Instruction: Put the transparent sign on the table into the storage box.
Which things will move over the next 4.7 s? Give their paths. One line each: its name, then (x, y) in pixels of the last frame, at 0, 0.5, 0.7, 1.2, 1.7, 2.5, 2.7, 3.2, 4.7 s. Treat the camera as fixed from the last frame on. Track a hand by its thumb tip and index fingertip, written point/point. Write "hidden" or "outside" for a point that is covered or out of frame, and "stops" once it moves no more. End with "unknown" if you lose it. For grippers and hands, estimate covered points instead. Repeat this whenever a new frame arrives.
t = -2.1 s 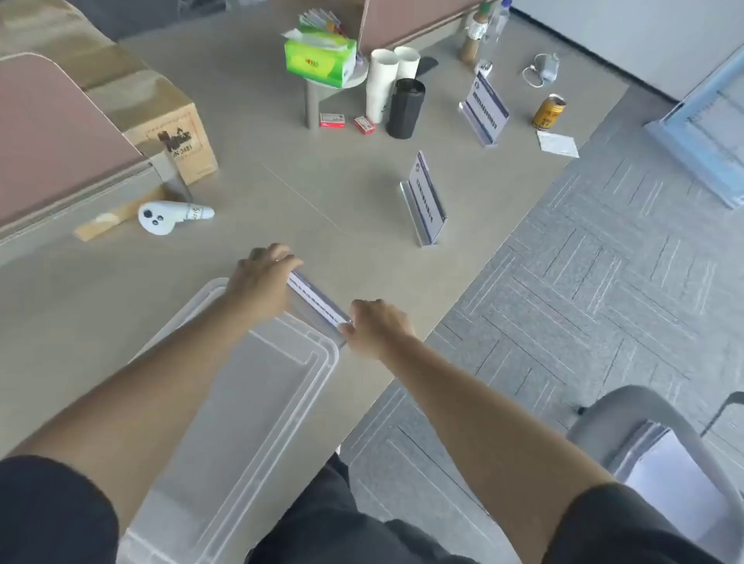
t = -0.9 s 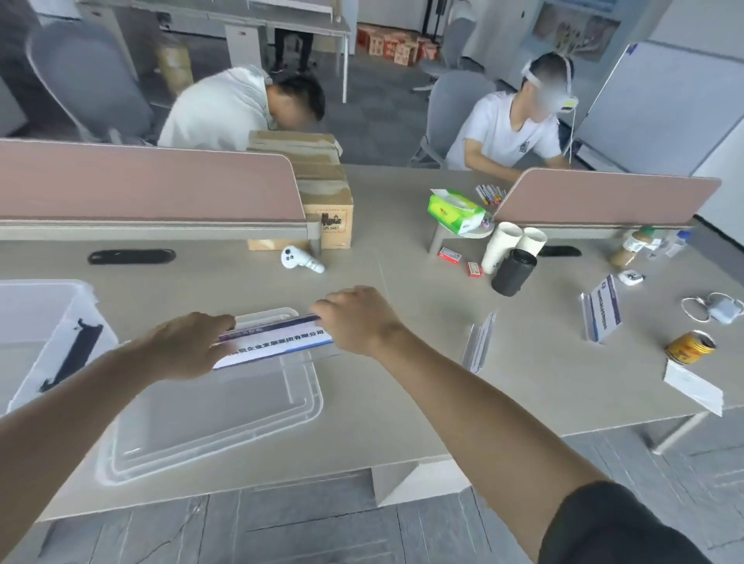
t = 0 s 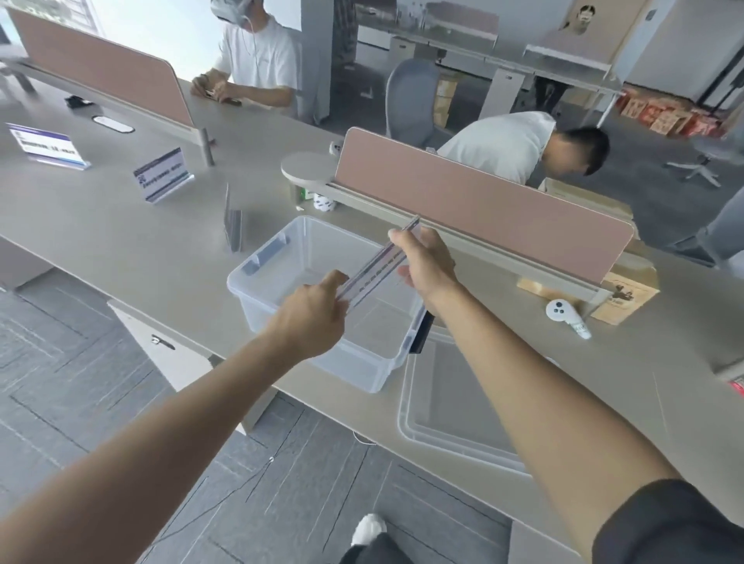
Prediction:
clear acrylic name sign: (375, 271) (376, 236) (353, 227) (301, 260) (281, 286) (291, 276) (287, 285) (281, 282) (289, 275)
left hand: (345, 299)/(341, 277) (367, 274)/(350, 242) (334, 254)/(326, 239) (268, 252)/(261, 220) (260, 243)/(270, 240) (268, 289)/(274, 289) (269, 295)/(287, 245) (263, 292)/(266, 240) (497, 378)/(509, 388)
right hand: (390, 230)/(402, 235) (387, 199)/(382, 196) (364, 193)/(365, 194) (307, 218)/(319, 221) (299, 252)/(304, 254) (303, 254)/(306, 255) (306, 255)/(308, 253) (302, 250)/(302, 250) (591, 459)/(593, 468)

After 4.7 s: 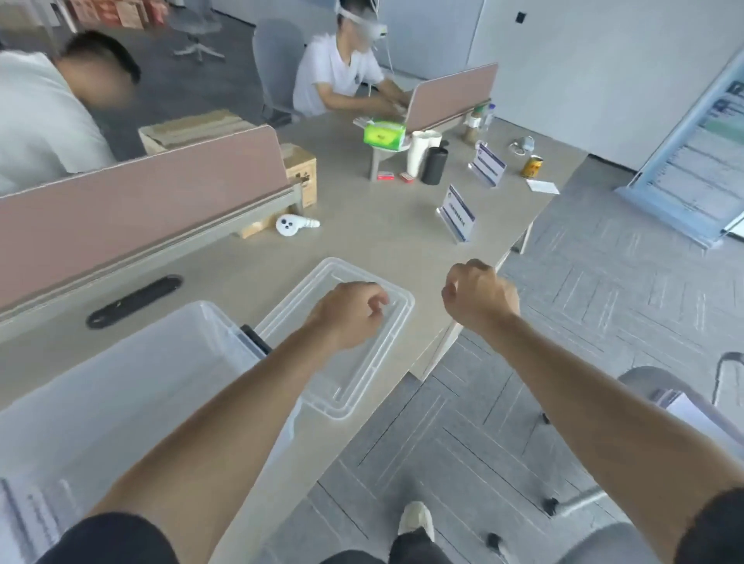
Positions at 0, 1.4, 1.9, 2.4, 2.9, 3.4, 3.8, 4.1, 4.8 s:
clear acrylic name sign: (457, 214) (457, 214) (460, 212) (456, 198) (459, 197) (443, 268) (383, 376) (239, 425) (42, 479)
left hand: (377, 307)/(385, 303) (463, 218)/(457, 221) (484, 214)/(469, 223) (469, 204)/(470, 211) (474, 211)/(474, 224) (487, 289)/(491, 311) (442, 401)/(460, 422) (296, 460)/(319, 491) (58, 548)/outside
right hand: (452, 282)/(452, 285) (482, 179)/(478, 183) (449, 189)/(445, 197) (445, 177)/(444, 185) (443, 158)/(446, 167) (412, 215)/(407, 226) (330, 325)/(326, 316) (164, 371)/(177, 359) outside/(11, 395)

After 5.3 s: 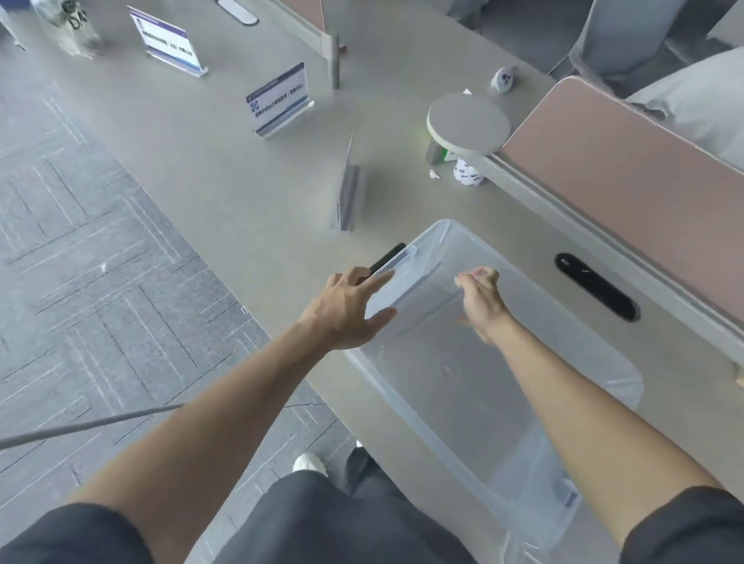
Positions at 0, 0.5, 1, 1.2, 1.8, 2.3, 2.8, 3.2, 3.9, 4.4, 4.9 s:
left hand: (393, 310)/(390, 270) (382, 307)/(394, 272) (378, 305)/(393, 273) (379, 305)/(393, 273) (376, 304)/(393, 275) (375, 305)/(393, 276) (375, 305)/(393, 276) (373, 304)/(393, 277) (372, 305)/(392, 278) (374, 304)/(389, 284) (607, 510)/(610, 511)
right hand: (460, 280)/(471, 277) (432, 289)/(449, 284) (390, 340)/(435, 308) (390, 338)/(433, 304) (392, 336)/(432, 299) (393, 335)/(434, 299) (393, 335)/(434, 300) (441, 314)/(452, 307) (441, 312)/(445, 306) (455, 317)/(462, 318) outside

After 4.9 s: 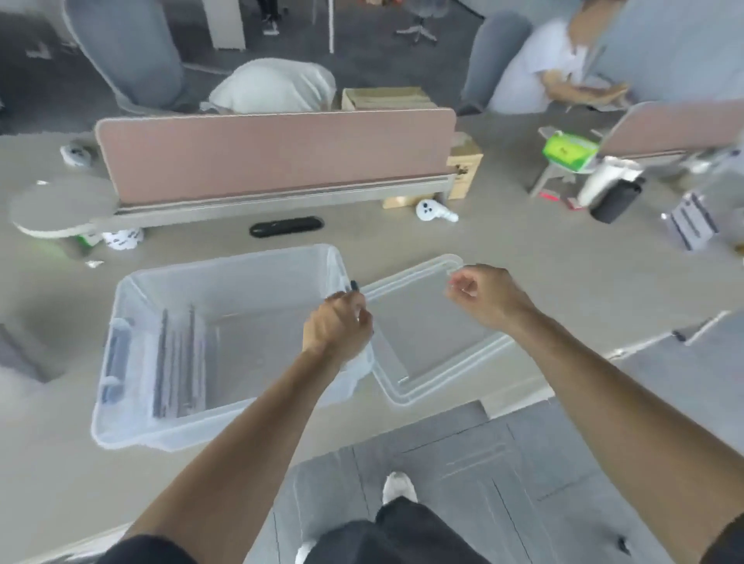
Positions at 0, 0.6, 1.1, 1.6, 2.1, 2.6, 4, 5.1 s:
clear acrylic name sign: (691, 221) (691, 221) (691, 221) (691, 221) (691, 221) (697, 220) (688, 276) (481, 411)
left hand: (360, 312)/(365, 311) (652, 301)/(650, 299) (713, 267)/(708, 266) outside/(742, 230) (742, 238)/(718, 217) (718, 230)/(699, 223) outside/(735, 298) (565, 481)/(544, 470)
right hand: (450, 293)/(450, 288) outside outside outside outside (704, 200)/(700, 187) (710, 239)/(660, 235) (497, 384)/(443, 344)

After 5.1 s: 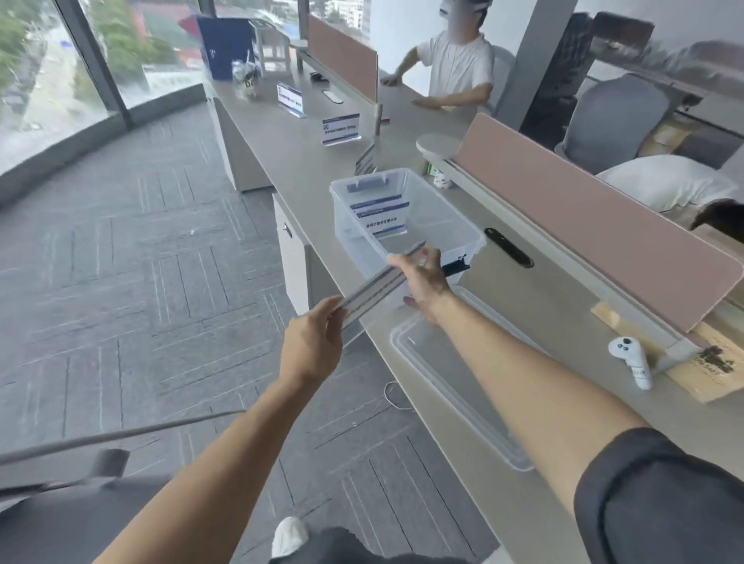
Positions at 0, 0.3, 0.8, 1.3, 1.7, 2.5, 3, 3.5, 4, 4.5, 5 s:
clear acrylic name sign: (378, 286) (371, 242) (396, 184) (403, 177) (394, 190) (390, 229) (392, 242) (390, 247) (388, 246) (391, 229) (391, 229)
left hand: (340, 309)/(345, 302) (332, 251)/(338, 245) (366, 189)/(369, 192) (381, 179)/(384, 185) (351, 185)/(362, 182) (370, 192)/(381, 180) (369, 191)/(380, 182) (368, 192)/(380, 183) (368, 193)/(379, 182) (367, 182)/(377, 169) (329, 150)/(331, 143)
right hand: (388, 253)/(413, 250) (384, 209)/(414, 210) (413, 157)/(434, 161) (419, 155)/(441, 158) (411, 171)/(426, 173) (401, 213)/(413, 221) (395, 239)/(412, 238) (391, 242)/(414, 239) (391, 242)/(413, 239) (413, 219)/(417, 222) (366, 140)/(369, 145)

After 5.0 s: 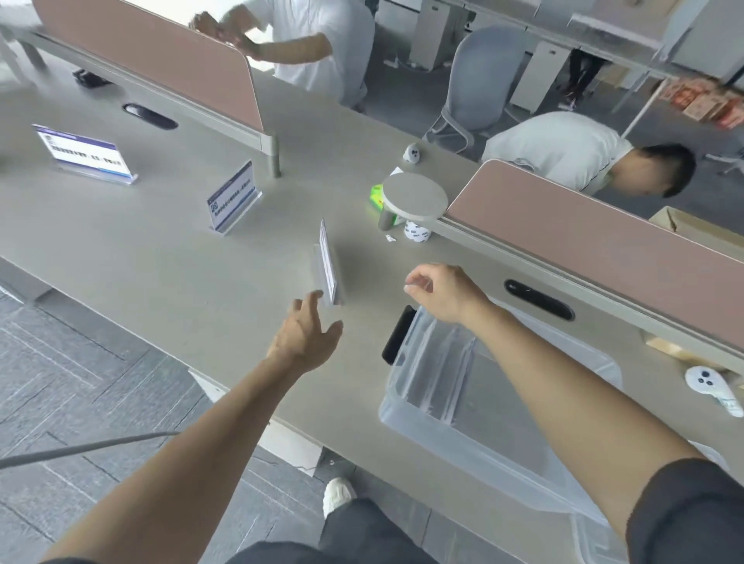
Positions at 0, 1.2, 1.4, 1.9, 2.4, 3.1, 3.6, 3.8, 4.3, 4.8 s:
clear acrylic name sign: (329, 265) (326, 244) (332, 226) (415, 212) (540, 311) (526, 367) (498, 394) (489, 403) (491, 397) (482, 391)
left hand: (338, 321)/(319, 295) (322, 257)/(320, 263) (326, 235)/(330, 241) (427, 243)/(415, 253) (553, 371)/(510, 315) (563, 410)/(510, 348) (438, 356)/(430, 310) (441, 358)/(428, 314) (432, 352)/(428, 314) (427, 350)/(426, 315)
right hand: (409, 289)/(410, 288) (313, 217)/(320, 213) (313, 191)/(319, 185) (393, 180)/(401, 169) (543, 269)/(551, 249) (566, 320)/(565, 314) (519, 350)/(522, 347) (511, 362)/(513, 361) (484, 395)/(497, 367) (481, 383)/(481, 374)

